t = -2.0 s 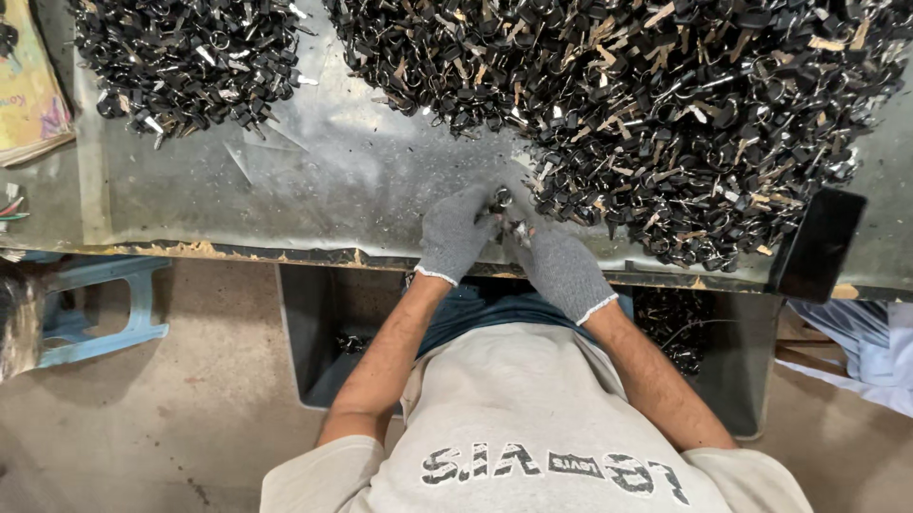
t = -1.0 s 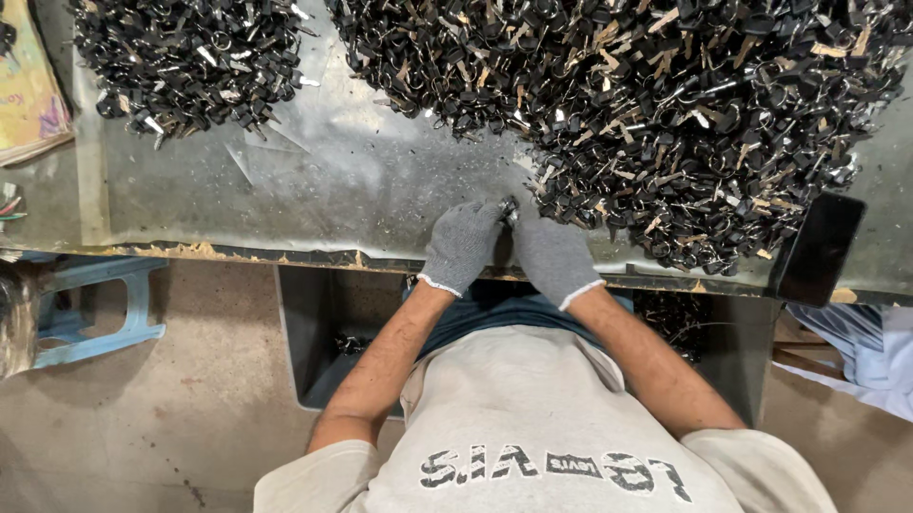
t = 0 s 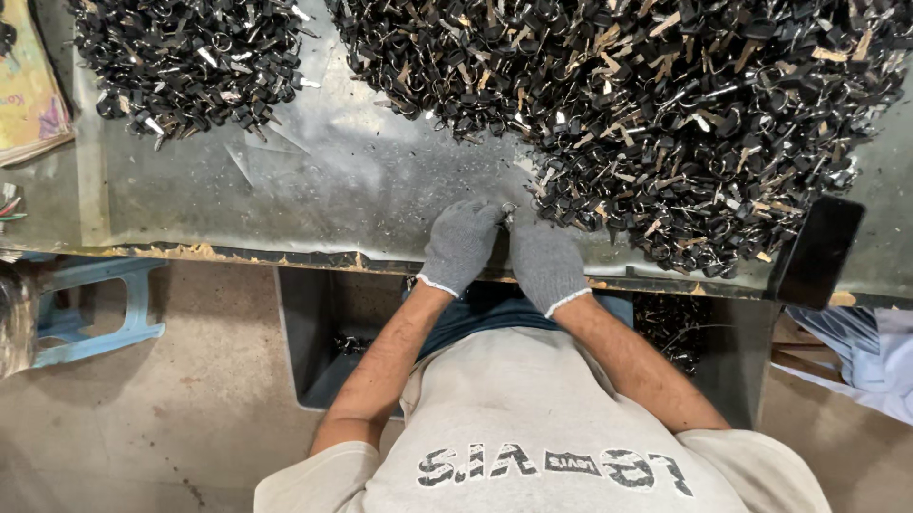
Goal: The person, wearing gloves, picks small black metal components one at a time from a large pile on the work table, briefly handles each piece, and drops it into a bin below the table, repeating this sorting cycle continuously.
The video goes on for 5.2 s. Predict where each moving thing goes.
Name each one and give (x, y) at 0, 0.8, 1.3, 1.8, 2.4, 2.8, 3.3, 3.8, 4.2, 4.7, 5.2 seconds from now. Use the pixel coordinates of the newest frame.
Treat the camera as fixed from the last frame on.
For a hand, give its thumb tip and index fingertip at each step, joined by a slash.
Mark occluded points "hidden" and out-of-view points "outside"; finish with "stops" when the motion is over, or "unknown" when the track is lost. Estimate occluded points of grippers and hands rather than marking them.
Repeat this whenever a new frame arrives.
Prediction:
black-headed keys on a ring: hidden (530, 208) (506, 213) (511, 209) (510, 211) (511, 224) (514, 218) (516, 212) (514, 196) (502, 208) hidden
left hand: (494, 221)/(500, 208) (520, 214)/(535, 189) (490, 226)/(498, 206) (492, 225)/(500, 204) (489, 225)/(498, 207) (489, 234)/(489, 218) (500, 238)/(493, 227) (503, 231)/(499, 207) (499, 220)/(502, 193) (481, 228)/(479, 218) (515, 201)/(527, 177)
right hand: (520, 235)/(528, 221) (522, 263)/(533, 242) (512, 242)/(524, 226) (524, 240)/(536, 219) (519, 235)/(531, 221) (530, 252)/(536, 237) (528, 248)/(534, 240) (527, 262)/(530, 238) (533, 245)/(545, 213) (527, 238)/(542, 232) (528, 257)/(534, 204)

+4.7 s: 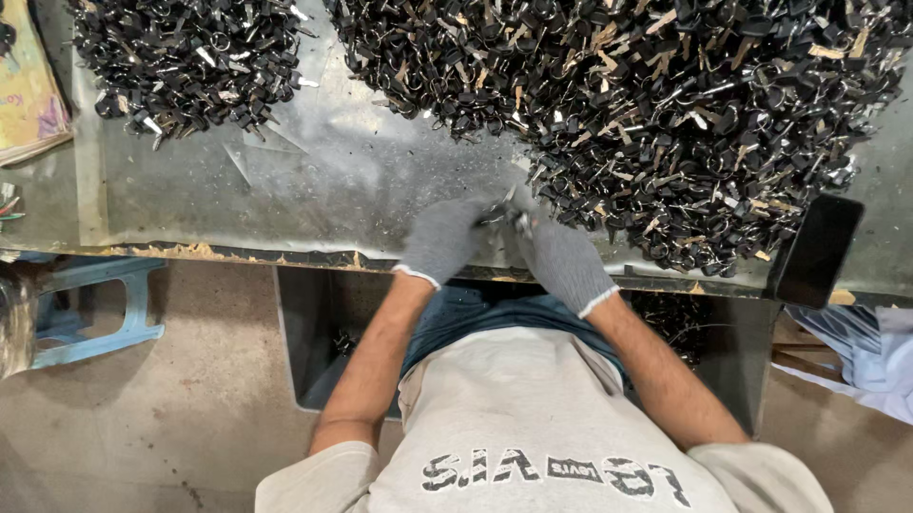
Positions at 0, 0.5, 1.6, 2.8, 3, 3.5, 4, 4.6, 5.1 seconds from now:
left hand: (480, 228)/(478, 218) (514, 200)/(525, 177) (492, 218)/(499, 196) (515, 225)/(503, 189) (493, 226)/(484, 180) (480, 201)/(464, 180) (482, 221)/(481, 193) (492, 225)/(503, 207) (494, 227)/(495, 216)
right hand: (526, 238)/(541, 232) (527, 256)/(532, 203) (517, 231)/(527, 225) (537, 258)/(553, 235) (526, 254)/(533, 209) (522, 252)/(529, 213) (522, 240)/(529, 222) (521, 234)/(523, 224) (523, 238)/(538, 216)

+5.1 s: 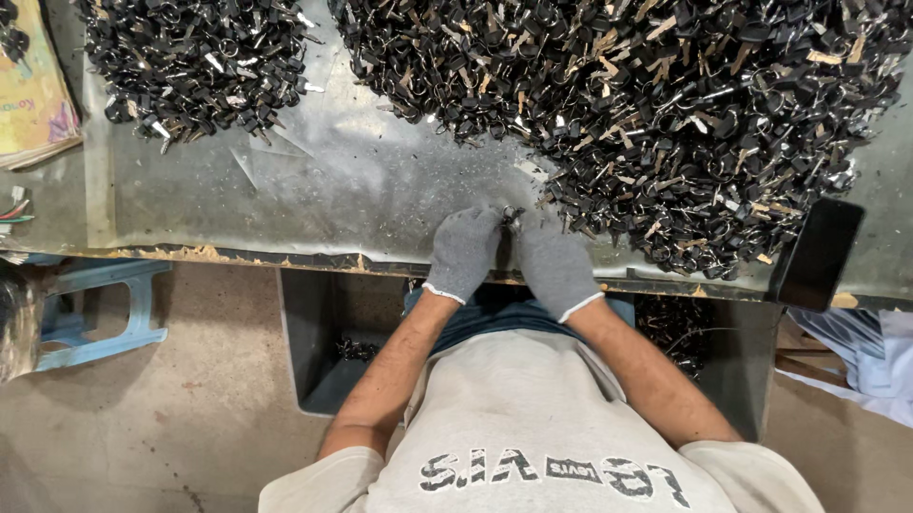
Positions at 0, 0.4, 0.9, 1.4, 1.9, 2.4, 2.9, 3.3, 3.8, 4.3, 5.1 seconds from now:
black-headed keys on a ring: hidden hidden (538, 215) (518, 202) (520, 208) hidden hidden hidden hidden hidden hidden
black-headed keys on a ring: hidden hidden hidden hidden hidden hidden hidden hidden (565, 206) (533, 223) (539, 202)
left hand: (497, 231)/(497, 220) (456, 236)/(472, 232) (518, 219)/(531, 196) (504, 222)/(510, 207) (506, 223)/(510, 210) (528, 202)/(554, 192) (508, 219)/(507, 210) (508, 216)/(515, 203) (562, 212)/(564, 183) (529, 226)/(533, 211) (520, 225)/(528, 207)
right hand: (525, 241)/(540, 220) (519, 260)/(545, 217) (548, 255)/(558, 248) (533, 235)/(541, 221) (531, 234)/(540, 214) (509, 264)/(520, 248) (530, 240)/(544, 210) (534, 225)/(539, 216) (539, 264)/(550, 245) (550, 265)/(557, 222) (551, 240)/(554, 226)

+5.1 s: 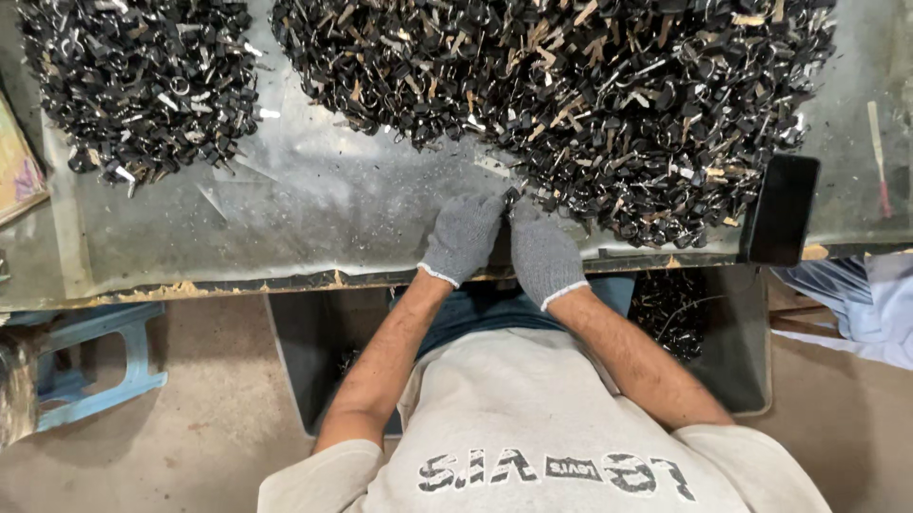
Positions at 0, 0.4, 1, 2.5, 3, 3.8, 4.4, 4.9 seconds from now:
black-headed keys on a ring: (511, 197) (507, 208) (503, 210) (506, 205) (463, 227) hidden hidden hidden
left hand: (495, 221)/(500, 203) (502, 212)/(498, 179) (498, 212)/(490, 183) (492, 214)/(488, 195) (455, 220)/(465, 216) (497, 225)/(499, 213) (498, 225)/(503, 209) (516, 226)/(502, 197)
right hand: (527, 232)/(529, 218) (523, 239)/(531, 233) (515, 243)/(523, 230) (519, 236)/(529, 228) (523, 250)/(532, 231) (527, 240)/(531, 216) (523, 235)/(536, 228) (535, 267)/(536, 219)

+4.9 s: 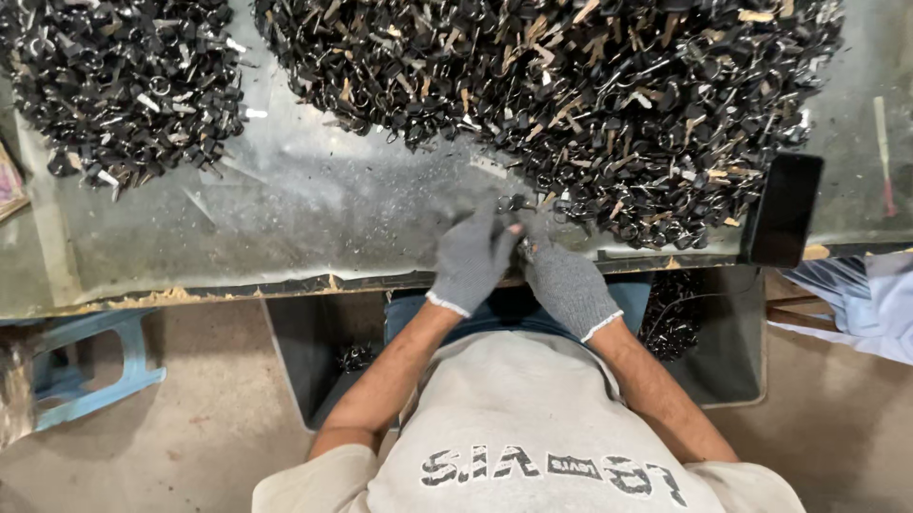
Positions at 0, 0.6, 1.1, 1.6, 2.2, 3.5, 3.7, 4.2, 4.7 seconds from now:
black-headed keys on a ring: hidden hidden hidden hidden (519, 181) (506, 202) (503, 208) (506, 209) hidden
left hand: (513, 227)/(498, 197) (495, 222)/(499, 205) (494, 220)/(499, 208) (440, 241)/(445, 230) (509, 187)/(518, 168) (488, 222)/(492, 208) (489, 225)/(492, 210) (491, 224)/(497, 198) (502, 208)/(515, 189)
right hand: (533, 266)/(534, 217) (514, 241)/(525, 190) (521, 241)/(529, 230) (524, 247)/(539, 220) (521, 250)/(525, 208) (520, 226)/(526, 202) (515, 235)/(525, 213) (518, 227)/(525, 198) (504, 255)/(514, 251)

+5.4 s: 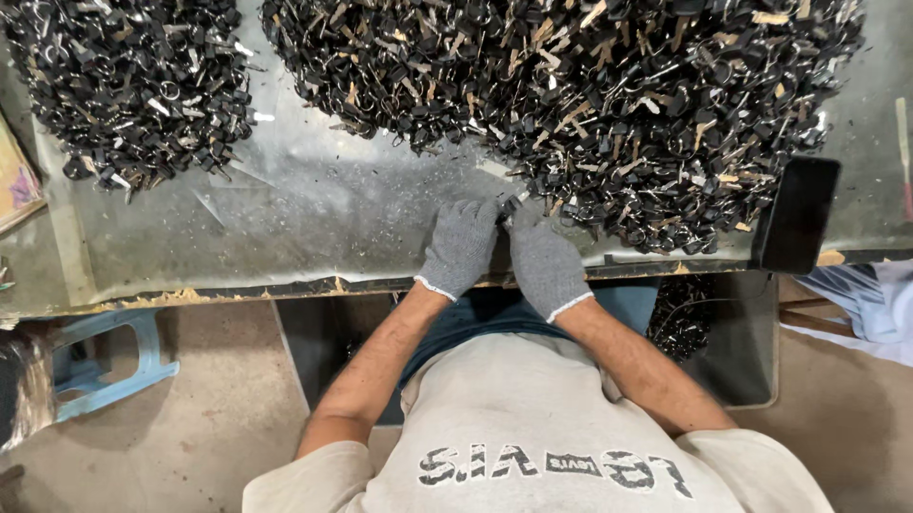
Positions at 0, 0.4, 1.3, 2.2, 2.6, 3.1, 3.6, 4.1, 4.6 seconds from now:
left hand: (491, 228)/(493, 206) (497, 226)/(499, 211) (490, 227)/(499, 208) (490, 231)/(498, 211) (489, 201)/(496, 175) (494, 226)/(498, 204) (495, 227)/(496, 214) (490, 226)/(498, 208) (487, 225)/(495, 205)
right hand: (524, 235)/(534, 207) (529, 245)/(538, 210) (506, 246)/(512, 233) (507, 246)/(515, 238) (513, 262)/(523, 262) (529, 238)/(543, 227) (527, 233)/(531, 222) (517, 238)/(529, 228) (518, 240)/(528, 224)

